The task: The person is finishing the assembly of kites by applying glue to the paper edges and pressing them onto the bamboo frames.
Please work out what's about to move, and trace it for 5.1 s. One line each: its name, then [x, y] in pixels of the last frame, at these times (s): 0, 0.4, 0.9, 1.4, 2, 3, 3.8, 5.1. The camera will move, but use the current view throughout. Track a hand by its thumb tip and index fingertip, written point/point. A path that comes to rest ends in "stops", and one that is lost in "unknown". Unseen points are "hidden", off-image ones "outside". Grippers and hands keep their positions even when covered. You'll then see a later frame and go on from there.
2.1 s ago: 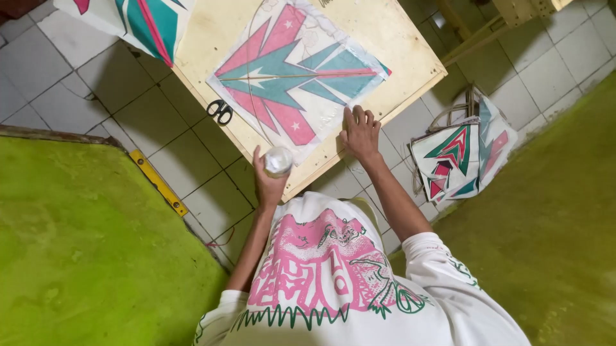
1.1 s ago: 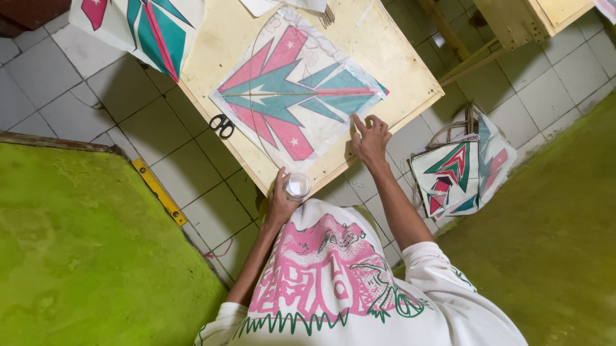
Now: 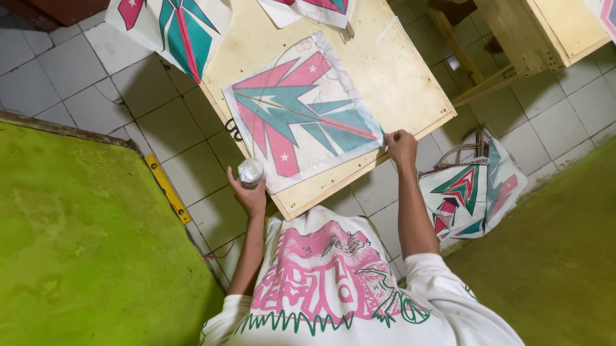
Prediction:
pink and teal paper kite: [300, 111] [301, 116] [322, 124] [422, 66] [424, 141] [420, 201] stops
small clear glue jar: [250, 173] [244, 172] [236, 169] [260, 114] [231, 177] [314, 152] [308, 158] [317, 123]
left hand: [265, 176]/[229, 166] [260, 175]/[222, 168] [256, 169]/[218, 169] [279, 112]/[239, 115] [251, 172]/[216, 179] [320, 163]/[298, 135] [298, 173]/[295, 138] [216, 104]/[214, 114]
right hand: [386, 136]/[389, 140] [378, 153]/[380, 151] [400, 179]/[398, 168] [486, 200]/[515, 167] [330, 191]/[326, 186] [350, 194]/[365, 186] [295, 164]/[318, 159] [310, 133]/[335, 133]

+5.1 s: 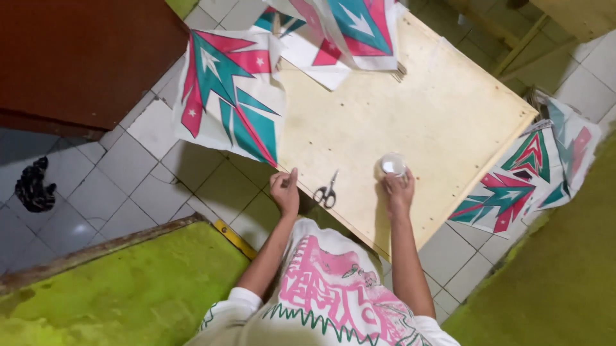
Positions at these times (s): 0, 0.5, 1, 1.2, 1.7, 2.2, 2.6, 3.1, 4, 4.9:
pink and teal paper kite: [233, 96] [225, 75] [233, 68] [226, 65] [235, 80] [259, 51] [314, 58] [379, 89] [331, 72] [397, 113]
small clear glue jar: [392, 166] [388, 153] [388, 153] [388, 153] [388, 153] [388, 153] hidden hidden [396, 154] [425, 209]
left hand: [295, 170]/[294, 179] [258, 133]/[262, 139] [257, 129]/[254, 133] [251, 121]/[248, 125] [244, 165]/[236, 159] [255, 159]/[249, 136] [286, 157]/[284, 133] [318, 163]/[318, 152] [305, 153]/[303, 135] [334, 144]/[324, 120]
right hand: [387, 177]/[408, 170] [271, 145]/[283, 138] [263, 137]/[264, 139] [259, 137]/[261, 138] [288, 69]/[321, 66] [351, 95]/[369, 89] [401, 129]/[414, 127] [441, 188]/[457, 167] [385, 165]/[414, 147] [417, 217]/[442, 204]

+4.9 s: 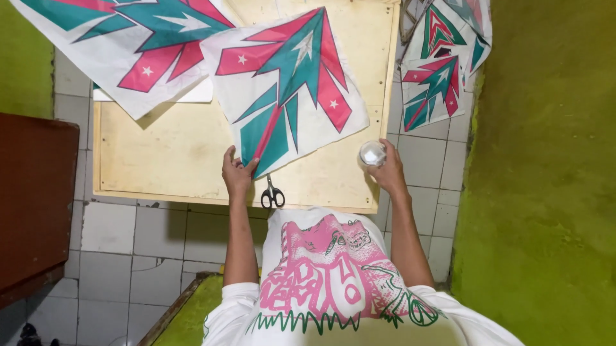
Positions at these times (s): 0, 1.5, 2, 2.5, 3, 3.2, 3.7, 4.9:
pink and teal paper kite: [286, 88] [319, 101] [322, 100] [320, 94] [317, 96] [316, 96] [319, 99] [314, 105]
left hand: [256, 161]/[231, 147] [249, 175]/[193, 166] [297, 189]/[304, 186] [306, 179]/[284, 158] [279, 153]/[274, 151] [280, 160]/[277, 157] [278, 158]/[277, 158] [275, 134]/[280, 132]
right hand: [369, 170]/[381, 140] [315, 113]/[313, 96] [422, 90]/[394, 82] [386, 96]/[390, 95] [377, 111]/[387, 101] [379, 103]/[407, 89] [281, 147]/[279, 138] [303, 190]/[306, 186]

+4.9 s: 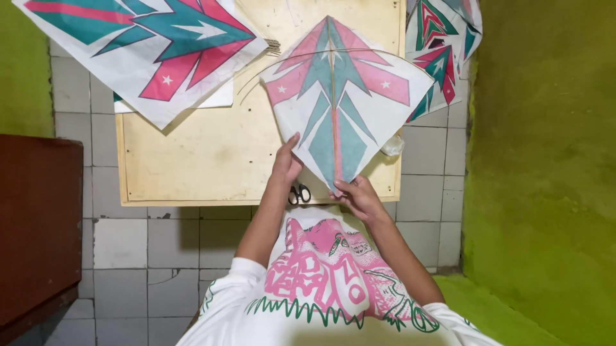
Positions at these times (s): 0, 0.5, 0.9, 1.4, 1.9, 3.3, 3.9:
pink and teal paper kite: [337, 101] [330, 91] [310, 90] [306, 93] [315, 104] [299, 124] [301, 120]
left hand: [300, 133]/[303, 130] [235, 107]/[238, 110] [225, 117]/[226, 112] [224, 137]/[221, 132] [239, 143]/[236, 135] [236, 167]/[226, 158] [285, 148]/[280, 129]
right hand: [335, 183]/[337, 179] [340, 190]/[343, 182] [341, 178]/[343, 172] [352, 168]/[358, 160] [356, 179]/[367, 167] [298, 146]/[305, 128] [294, 148]/[303, 127]

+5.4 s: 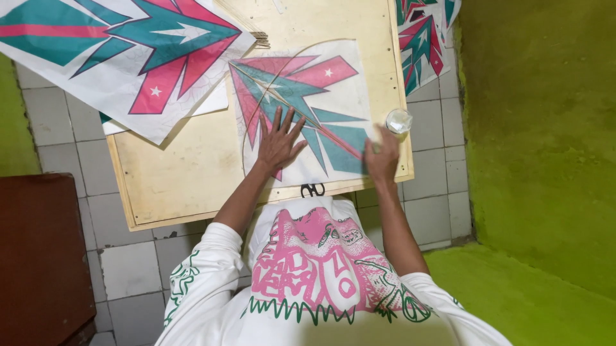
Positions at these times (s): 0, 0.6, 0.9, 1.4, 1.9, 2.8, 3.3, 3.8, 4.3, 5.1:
pink and teal paper kite: [303, 113] [305, 116] [307, 114] [310, 116] [309, 94] [304, 95] [308, 104] stops
small clear glue jar: [398, 122] [394, 117] [398, 118] [398, 116] [398, 114] [394, 95] stops
black-handled scissors: [312, 189] [312, 189] [312, 189] [312, 189] [312, 189] [312, 189] [308, 187] [319, 184] [358, 173] [358, 173]
left hand: [307, 141]/[305, 118] [317, 154]/[317, 130] [316, 146]/[315, 130] [318, 127]/[319, 126] [321, 106]/[318, 106] [271, 171]/[264, 159] [269, 172]/[260, 162] [262, 167]/[253, 160] [258, 175]/[259, 168] [265, 174]/[267, 164]
right hand: [366, 140]/[375, 127] [380, 122]/[400, 104] [381, 124]/[392, 120] [389, 125]/[399, 120] [386, 121]/[397, 122] [336, 141]/[356, 124] [299, 186]/[302, 163] [326, 195]/[324, 169] [305, 185]/[294, 166] [279, 196]/[272, 178]

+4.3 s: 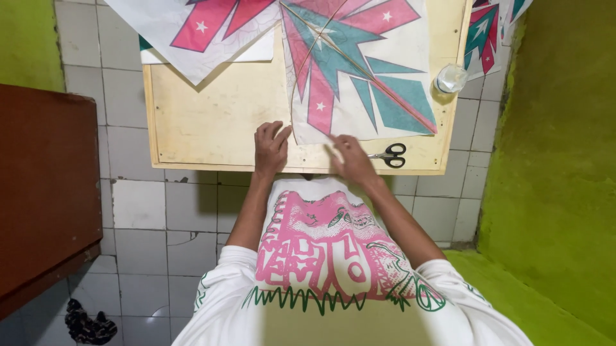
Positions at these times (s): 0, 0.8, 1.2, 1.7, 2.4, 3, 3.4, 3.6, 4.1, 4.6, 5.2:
left hand: [287, 136]/[290, 129] [294, 137]/[299, 128] [293, 137]/[298, 128] [292, 138]/[298, 129] [297, 141]/[297, 129] [298, 140]/[297, 129] [298, 138]/[297, 128] [298, 138]/[296, 128] [299, 139]/[296, 128] [300, 140]/[296, 128] [307, 153]/[304, 134]
right hand: [333, 157]/[327, 135] [305, 162]/[301, 143] [304, 164]/[300, 143] [305, 166]/[301, 146] [305, 164]/[301, 146] [305, 164]/[306, 145] [316, 160]/[320, 142] [320, 161]/[322, 146] [324, 158]/[328, 144] [342, 151]/[342, 141] [337, 127]/[334, 111]

